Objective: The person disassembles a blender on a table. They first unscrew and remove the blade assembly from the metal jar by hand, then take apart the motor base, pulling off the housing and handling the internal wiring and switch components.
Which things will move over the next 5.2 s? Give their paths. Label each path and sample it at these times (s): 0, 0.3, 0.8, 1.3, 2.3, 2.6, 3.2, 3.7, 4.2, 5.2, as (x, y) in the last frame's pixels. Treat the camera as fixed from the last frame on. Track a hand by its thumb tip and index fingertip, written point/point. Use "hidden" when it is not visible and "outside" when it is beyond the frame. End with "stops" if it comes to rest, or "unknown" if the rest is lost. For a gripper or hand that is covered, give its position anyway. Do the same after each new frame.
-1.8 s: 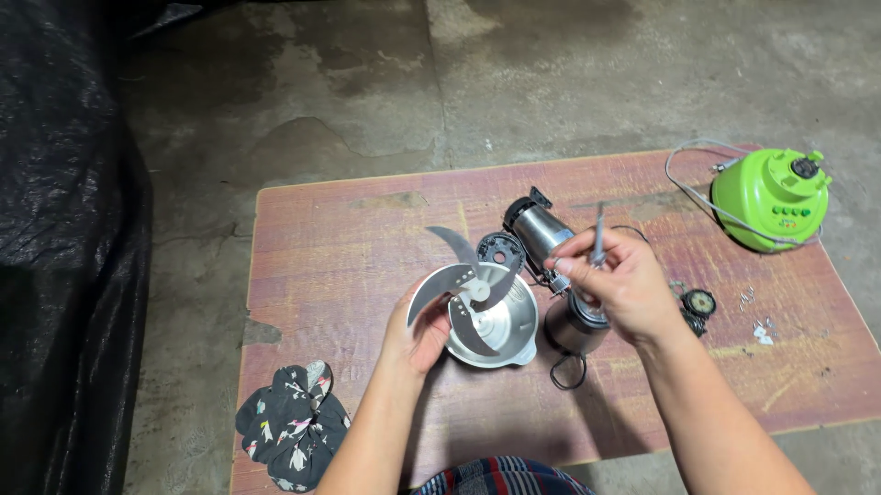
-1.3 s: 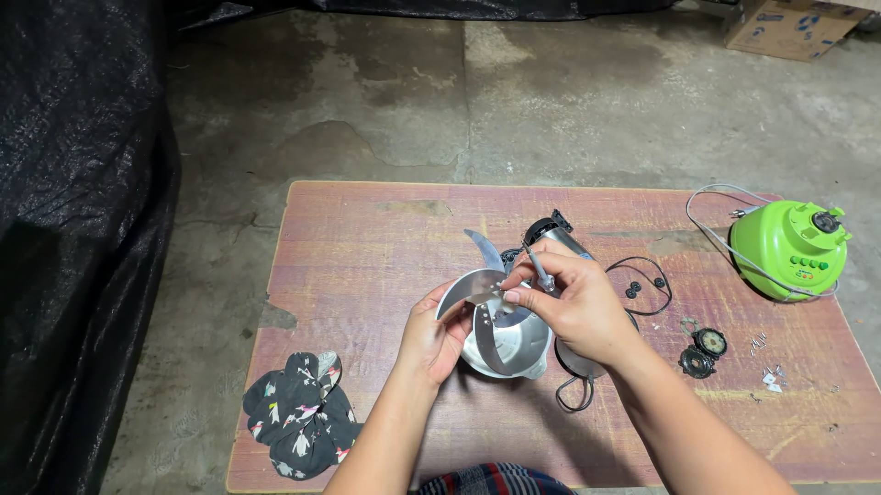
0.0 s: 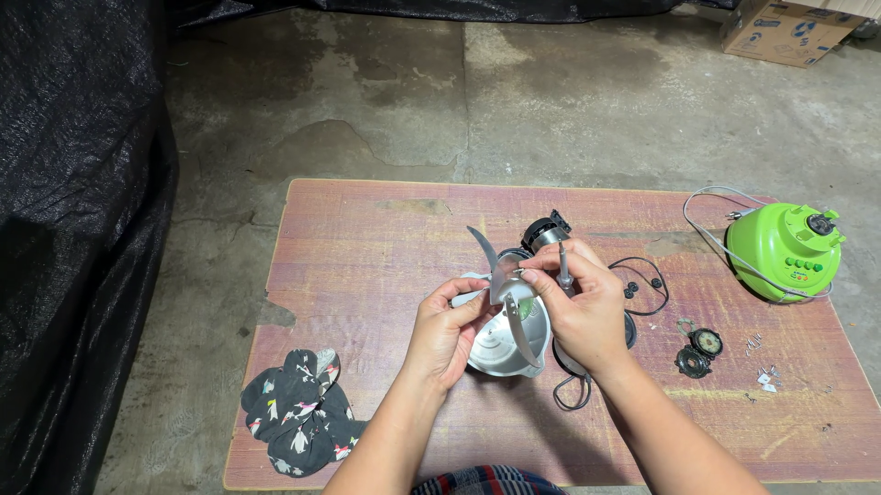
small screwdriver: (564, 271) (560, 279) (572, 270) (570, 268) (563, 267) (549, 276) (525, 275) (524, 272) (535, 285) (554, 307)
left hand: (481, 295)/(482, 285) (482, 292)/(482, 283) (487, 289)/(486, 280) (499, 288)/(495, 276) (492, 292)/(492, 280) (478, 290)/(476, 284) (469, 285)/(475, 279) (471, 286)/(476, 280) (469, 289)/(464, 284) (475, 299)/(467, 286)
right hand: (526, 275)/(526, 266) (527, 276)/(525, 263) (530, 278)/(534, 269) (542, 276)/(546, 271) (533, 286)/(539, 254) (580, 304)/(559, 273) (557, 303)/(536, 274) (555, 301)/(532, 271) (559, 317)/(543, 280) (575, 307)/(562, 311)

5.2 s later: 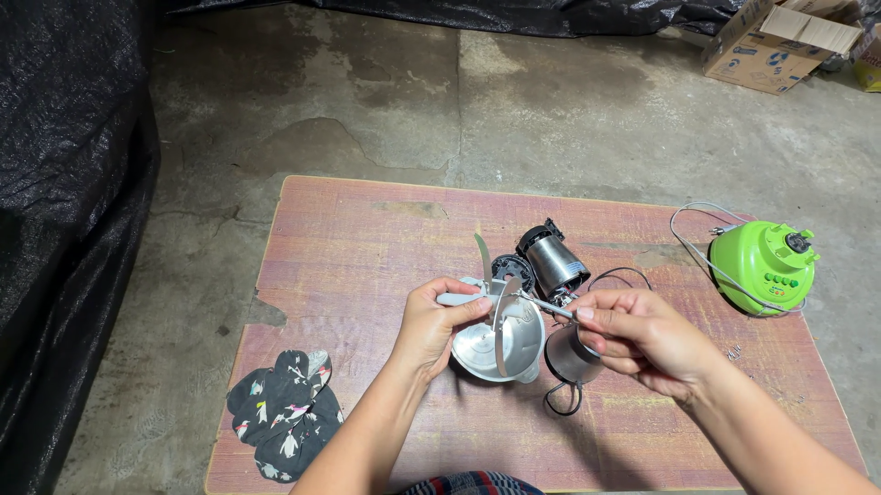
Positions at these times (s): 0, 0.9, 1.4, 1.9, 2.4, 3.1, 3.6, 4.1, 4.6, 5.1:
chopper blade assembly: (491, 297) (458, 311) (455, 313) (450, 309) (448, 306) (473, 299) (496, 307) (484, 311) stops
small screwdriver: (564, 313) (515, 349) (498, 363) (499, 362) (497, 356) (527, 301) (541, 289) (559, 305) (555, 323) (545, 327)
left hand: (485, 303)/(477, 290) (435, 253)/(426, 269) (419, 264)/(426, 280) (402, 261)/(413, 271) (400, 252)/(404, 261) (434, 269)/(433, 275) (494, 314)/(480, 314) (492, 316)/(486, 320) (493, 312)/(479, 300) (491, 315)/(474, 305)
right hand: (585, 314)/(572, 318) (541, 381)/(527, 352) (528, 398)/(504, 363) (501, 373)/(492, 355) (504, 375)/(499, 354) (496, 317)/(500, 294) (526, 318)/(520, 293) (556, 330)/(545, 295) (585, 349)/(561, 320) (580, 358)/(556, 326)

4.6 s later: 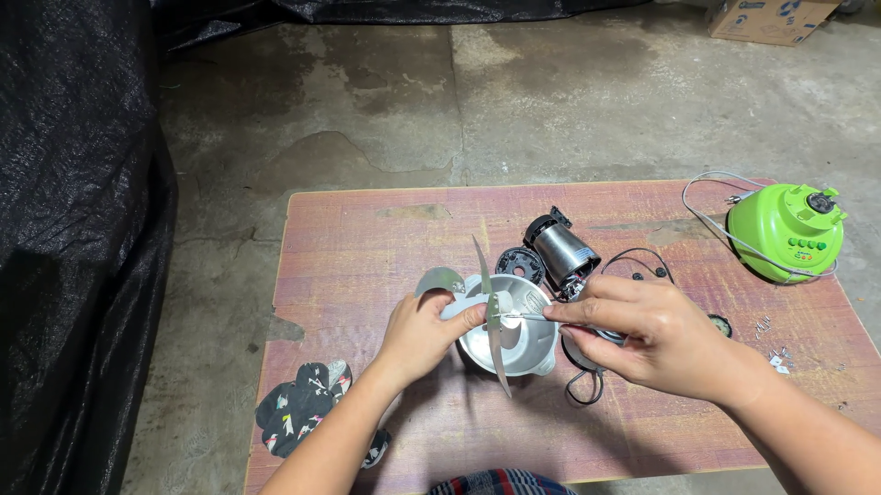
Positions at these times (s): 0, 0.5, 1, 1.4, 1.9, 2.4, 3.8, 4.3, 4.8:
chopper blade assembly: (479, 308) (477, 309) (475, 312) (475, 311) (463, 317) (456, 318) (452, 331) (447, 323) (453, 328)
small screwdriver: (545, 318) (535, 323) (530, 317) (526, 314) (512, 328) (498, 325) (493, 331) (504, 328) (495, 327)
left hand: (486, 311)/(476, 300) (485, 314)/(471, 305) (480, 313)/(478, 314) (477, 311)/(474, 320) (471, 323)/(452, 319) (463, 326)/(429, 335) (461, 338)/(431, 354) (455, 328)/(425, 343) (464, 335)/(437, 349)
right hand: (577, 341)/(550, 314) (572, 350)/(544, 321) (572, 343)/(541, 316) (574, 343)/(536, 314) (524, 332)/(510, 322) (537, 344)/(503, 319) (529, 351)/(501, 327) (510, 346)/(510, 334) (530, 343)/(501, 321)

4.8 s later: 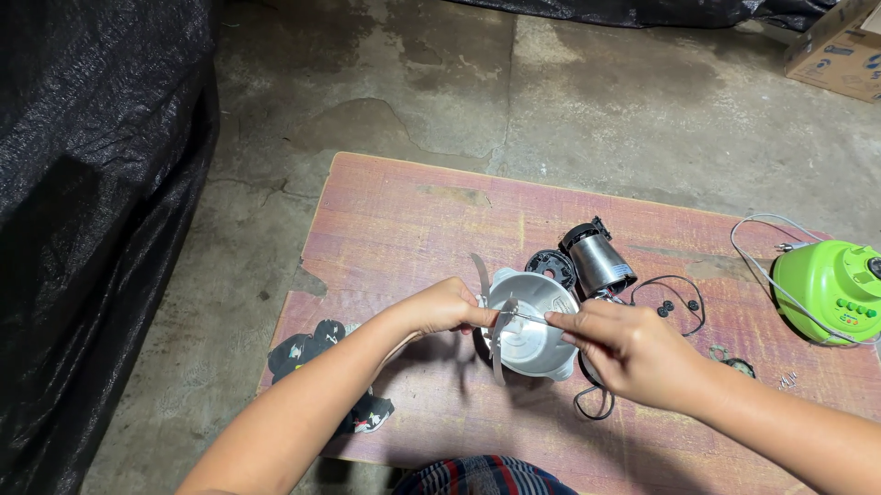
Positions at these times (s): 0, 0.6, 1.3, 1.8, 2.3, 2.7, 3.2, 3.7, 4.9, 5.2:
chopper blade assembly: (491, 313) (487, 314) (491, 307) (496, 310) (496, 313) (518, 288) (531, 288) (518, 304) (547, 315) (553, 316)
small screwdriver: (542, 320) (546, 324) (545, 322) (545, 320) (549, 329) (559, 326) (587, 319) (600, 338) (619, 334) (600, 358)
left hand: (502, 323)/(470, 331) (492, 315)/(466, 328) (494, 311)/(464, 322) (493, 317)/(473, 326) (499, 326)/(451, 320) (516, 297)/(481, 292) (543, 301)/(492, 287) (510, 310)/(517, 303) (518, 322)/(521, 313) (529, 314)/(535, 310)
right hand: (576, 344)/(551, 316) (573, 350)/(556, 319) (566, 322)/(558, 328) (583, 353)/(555, 316) (564, 335)/(552, 333) (574, 327)/(560, 324) (605, 331)/(589, 321) (609, 356)/(602, 333) (619, 351)/(615, 340) (592, 367)/(596, 357)

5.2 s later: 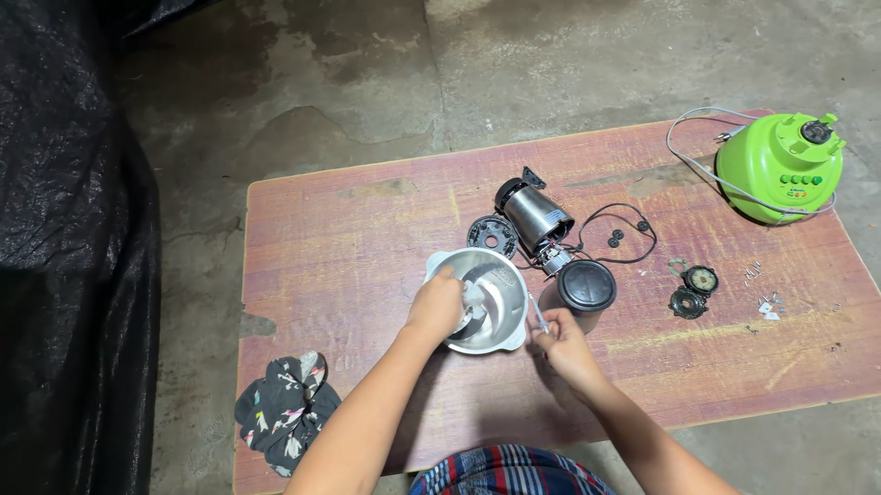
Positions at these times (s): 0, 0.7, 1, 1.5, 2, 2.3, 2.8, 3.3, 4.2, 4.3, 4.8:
chopper blade assembly: (469, 297) (475, 300) (479, 301) (383, 271) stops
small screwdriver: (540, 318) (543, 320) (559, 318) (592, 275) (570, 276) (503, 274) (429, 280) (449, 273) (588, 183) (579, 185) (557, 191)
steel chopper bowl: (478, 301) (478, 301) (478, 301) (474, 300) (462, 298) (404, 282) (367, 274) stops
steel motor unit with black cap: (580, 293) (580, 293) (580, 293) (577, 297) (564, 301) (499, 301) (444, 300) (452, 298) (445, 300) stops
left hand: (455, 299)/(462, 292) (475, 307)/(475, 296) (480, 308)/(474, 282) (448, 316)/(432, 317) (427, 317)/(419, 321) (372, 306)/(363, 312) (336, 298)/(328, 304) (312, 272)/(287, 271) (554, 217)/(517, 229) (538, 218)/(499, 236) (504, 206)/(465, 216)
right hand: (534, 330)/(537, 317) (536, 333)/(543, 321) (549, 330)/(556, 317) (581, 326)/(590, 257) (573, 332)/(580, 258) (504, 331)/(508, 255) (436, 331)/(432, 262) (446, 332)/(445, 251) (567, 201)/(574, 189) (562, 206)/(568, 193) (541, 222)/(557, 191)

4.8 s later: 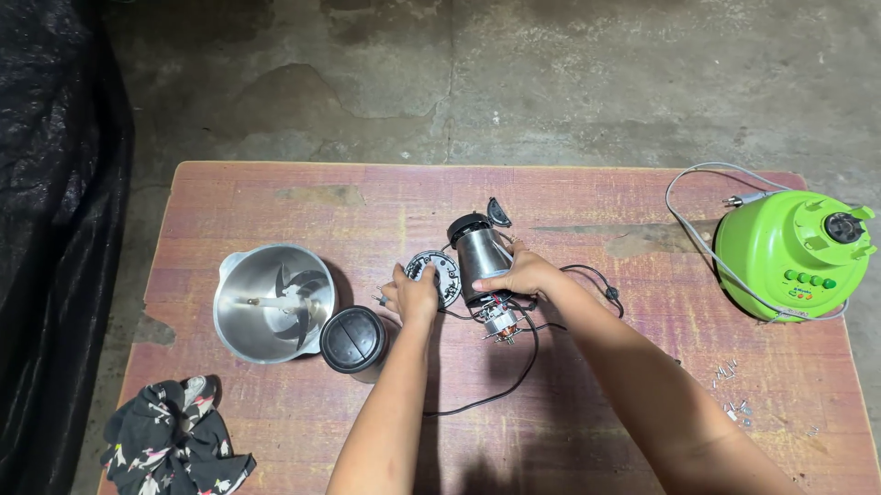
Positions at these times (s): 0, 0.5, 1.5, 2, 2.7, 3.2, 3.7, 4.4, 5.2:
small screwdriver: (502, 250) (510, 271) (547, 347) (541, 337) (540, 333) (557, 335) (555, 322) (578, 326) (584, 334)
steel motor unit with black cap: (361, 344) (361, 344) (361, 344) (356, 354) (364, 282) stops
steel housing with exposed motor: (482, 258) (489, 280) (515, 347) (516, 345) (514, 348) (515, 349) (520, 352) (517, 353) (514, 357)
round black base plate: (432, 279) (440, 298) (463, 368) stops
left hand: (434, 258)/(392, 258) (445, 296)/(400, 287) (478, 389)/(427, 376) (396, 368)/(310, 385) (400, 292)/(316, 294) (451, 334)/(391, 325) (525, 309)/(481, 312) (517, 338)/(489, 336) (516, 344)/(491, 352)
right hand: (470, 290)/(508, 245) (482, 321)/(510, 273) (537, 407)/(537, 359) (528, 394)/(531, 331) (524, 391)/(528, 327) (531, 376)/(541, 325) (525, 353)/(535, 317) (544, 350)/(547, 318) (565, 356)/(554, 334)

